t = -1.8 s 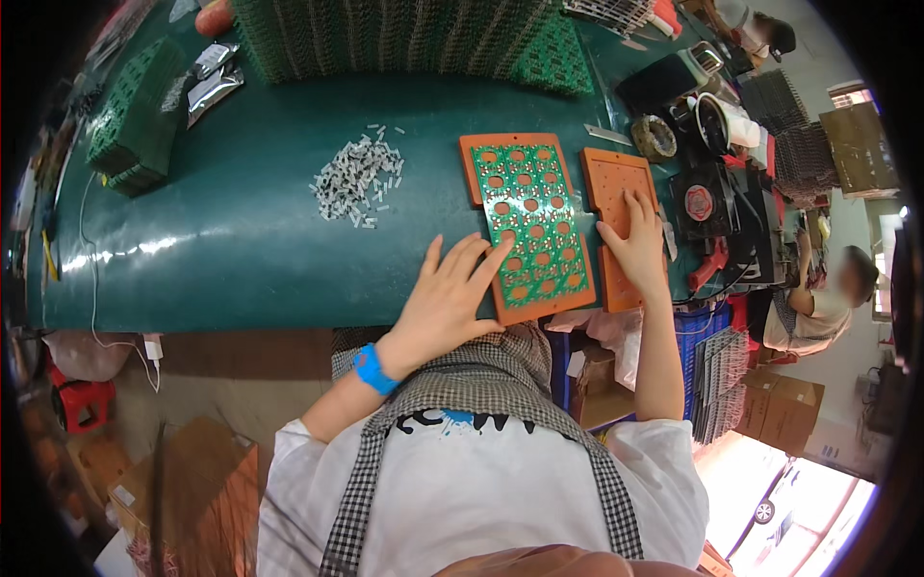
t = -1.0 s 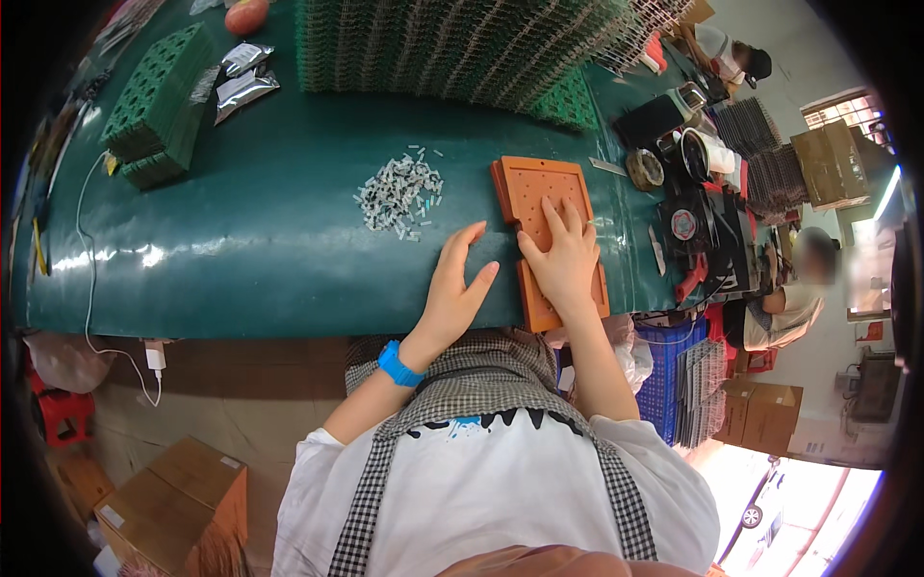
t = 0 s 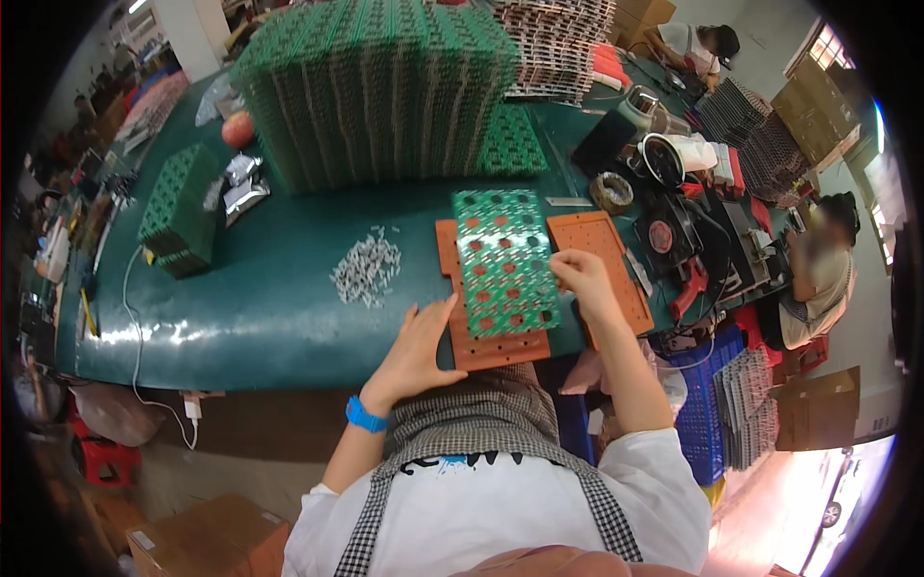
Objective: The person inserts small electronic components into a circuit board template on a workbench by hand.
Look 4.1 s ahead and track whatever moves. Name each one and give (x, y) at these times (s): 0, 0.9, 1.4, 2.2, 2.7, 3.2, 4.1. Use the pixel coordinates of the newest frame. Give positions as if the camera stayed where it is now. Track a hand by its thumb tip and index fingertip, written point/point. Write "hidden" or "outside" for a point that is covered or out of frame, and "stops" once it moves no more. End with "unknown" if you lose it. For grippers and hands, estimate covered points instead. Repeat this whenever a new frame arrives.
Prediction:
green circuit board panel: (505, 261) (507, 137) stops
left hand: (464, 374)/(455, 294) (456, 363)/(434, 300) (457, 364)/(438, 303) (461, 353)/(443, 297) (451, 342)/(440, 300) (134, 233)/(149, 234) (141, 235)/(176, 234)
right hand: (549, 260)/(546, 261) (530, 139)/(529, 143) (528, 137)/(529, 140) (507, 189)/(501, 188) (513, 189)/(509, 187) (266, 214)/(266, 227) (220, 193)/(237, 226)

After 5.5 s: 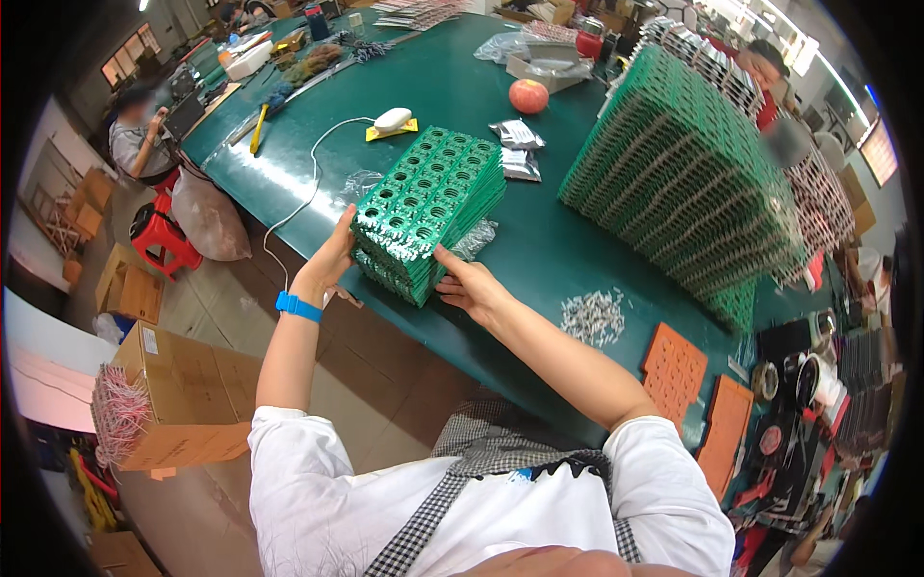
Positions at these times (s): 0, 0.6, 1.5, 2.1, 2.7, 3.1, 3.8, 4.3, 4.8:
orange perforated base jig: (671, 382) (671, 382) (642, 401) (641, 402) (660, 404) (654, 404) stops
stack of green circuit boards: (429, 213) (461, 241) stops
green circuit board panel: (426, 188) (456, 203) (473, 241) (639, 405) (660, 405) stops
small grey and black component: hidden hidden hidden hidden hidden hidden hidden (641, 395) (670, 354)
left hand: (349, 204)/(370, 211) (377, 186)/(386, 197) (413, 263)/(415, 247) (557, 453)/(610, 412) (602, 471)/(633, 418) (587, 470)/(627, 432) (588, 359)/(591, 355) (635, 391)/(638, 380) (613, 352)/(615, 332)
right hand: (434, 246)/(435, 267) (498, 332)/(497, 318) (618, 424)/(648, 392) (654, 415)/(670, 395) (631, 398)/(655, 362) (673, 371)/(684, 343) (668, 406)/(688, 372) (628, 417)/(645, 392) (673, 360)/(672, 357)

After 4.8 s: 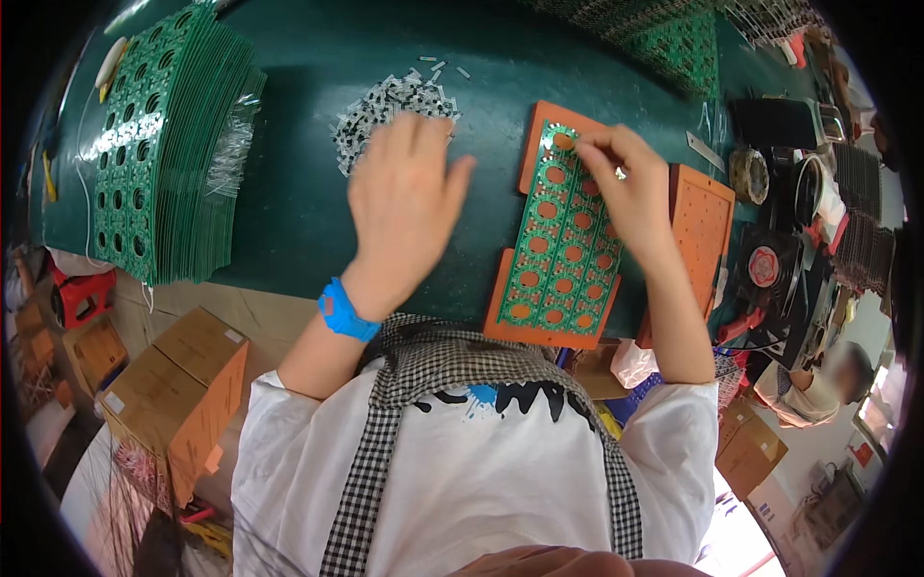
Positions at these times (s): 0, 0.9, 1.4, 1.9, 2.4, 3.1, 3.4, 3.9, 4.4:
small grey and black component: hidden hidden (526, 195) (563, 164) (562, 158) (561, 158) (563, 158) hidden hidden
small grey and black component: hidden hidden hidden (470, 138) (491, 160) (514, 215) (515, 211) (519, 215) (560, 200)
left hand: (463, 162)/(450, 132) (449, 155)/(444, 143) (518, 194)/(519, 152) (453, 141)/(451, 131) (481, 171)/(481, 162) (499, 214)/(506, 180) (500, 212)/(507, 180) (503, 213)/(506, 179) (517, 225)/(525, 194)
right hand: (586, 150)/(583, 144) (579, 136)/(581, 128) (535, 201)/(526, 174) (575, 166)/(576, 159) (572, 163)/(576, 155) (574, 159)/(575, 155) (573, 162)/(576, 154) (568, 181)/(570, 159) (570, 206)/(570, 199)

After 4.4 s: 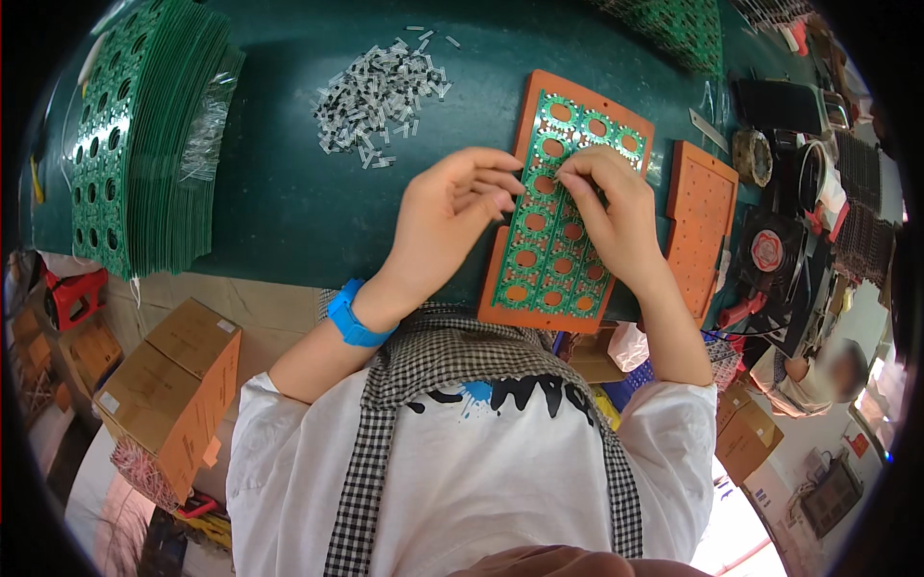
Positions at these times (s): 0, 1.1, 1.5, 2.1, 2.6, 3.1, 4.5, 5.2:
small grey and black component: hidden hidden hidden (390, 165) (509, 250) (535, 241) hidden hidden
small grey and black component: hidden hidden hidden hidden hidden (395, 148) (511, 237) (526, 268)
left hand: (512, 201)/(520, 167) (499, 218)/(500, 176) (387, 160)/(379, 143) (380, 174)/(371, 166) (500, 245)/(507, 208) (389, 154)/(378, 150) (495, 232)/(506, 223) (445, 192)/(456, 179)
right hand: (568, 180)/(568, 173) (545, 217)/(546, 203) (556, 210)/(561, 204) (555, 222)/(557, 201) (517, 256)/(512, 231) (542, 243)/(549, 235) (527, 234)/(526, 218) (534, 273)/(542, 266)

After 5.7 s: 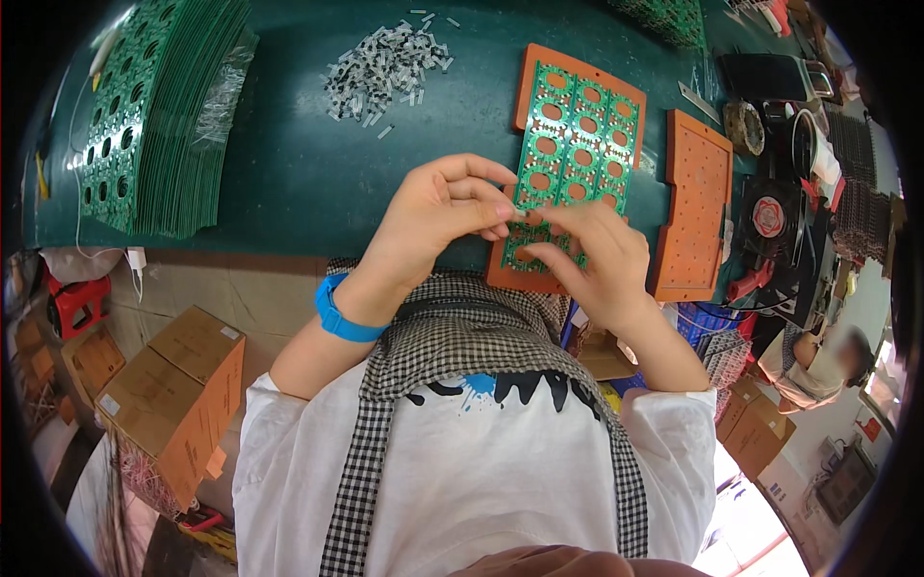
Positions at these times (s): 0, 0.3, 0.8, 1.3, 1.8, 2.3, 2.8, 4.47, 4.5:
small grey and black component: (520, 213) (565, 225) (563, 244) hidden hidden hidden hidden hidden hidden
small grey and black component: hidden hidden hidden (536, 222) (579, 206) (572, 209) hidden hidden hidden
left hand: (504, 205)/(511, 177) (500, 193)/(509, 161) (460, 171)/(465, 139) (520, 216)/(524, 189) (442, 153)/(422, 118) (389, 129)/(381, 127) (388, 138)/(381, 125) (497, 170)/(501, 134) (500, 173)/(504, 133)
right hand: (537, 246)/(543, 225) (578, 225)/(581, 216) (573, 246)/(577, 240) (550, 262)/(564, 235) (588, 211)/(593, 202) (577, 215)/(584, 209) (589, 222)/(587, 201) (586, 194)/(589, 179) (586, 197)/(588, 180)

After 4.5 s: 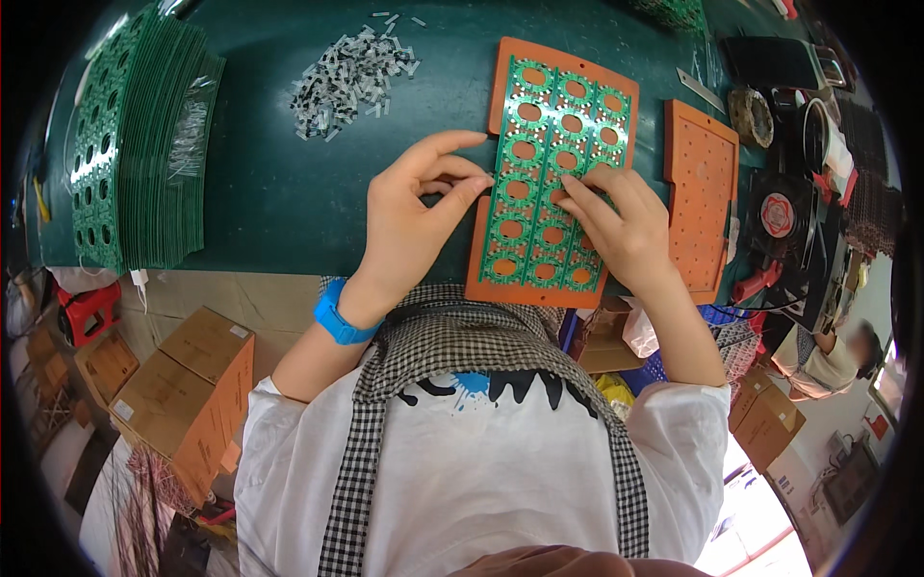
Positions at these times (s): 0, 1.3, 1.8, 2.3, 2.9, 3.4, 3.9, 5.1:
small grey and black component: (492, 177) (566, 152) hidden hidden hidden hidden hidden hidden
small grey and black component: hidden (427, 115) (512, 178) (577, 108) (578, 109) (574, 107) hidden hidden
small grey and black component: hidden hidden hidden hidden (484, 151) (487, 148) (513, 169) (575, 77)
left hand: (476, 181)/(478, 138) (415, 122)/(410, 114) (507, 177)/(507, 133) (460, 142)/(469, 118) (472, 146)/(472, 118) (473, 141)/(473, 117) (494, 159)/(494, 130) (432, 125)/(430, 97)
right hand: (574, 200)/(575, 182) (582, 155)/(585, 146) (517, 190)/(516, 161) (587, 106)/(590, 102) (588, 110)/(595, 106) (581, 108)/(591, 104) (541, 180)/(540, 151) (580, 76)/(587, 72)

